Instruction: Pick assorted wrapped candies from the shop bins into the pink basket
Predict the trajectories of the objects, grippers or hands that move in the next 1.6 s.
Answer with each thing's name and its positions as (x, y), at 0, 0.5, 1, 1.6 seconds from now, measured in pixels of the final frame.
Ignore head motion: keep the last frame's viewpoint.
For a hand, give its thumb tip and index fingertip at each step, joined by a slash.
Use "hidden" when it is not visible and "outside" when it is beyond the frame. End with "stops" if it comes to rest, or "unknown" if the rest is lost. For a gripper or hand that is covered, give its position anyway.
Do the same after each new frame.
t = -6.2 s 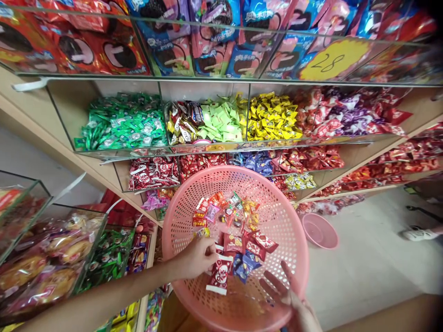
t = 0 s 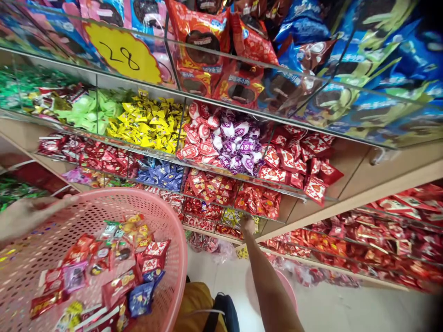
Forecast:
pink perforated basket: hidden (104, 272) (115, 288) (90, 318)
right hand: (241, 215)/(243, 218) (239, 210)/(242, 214) (247, 229)/(247, 239) (90, 280)/(112, 276)

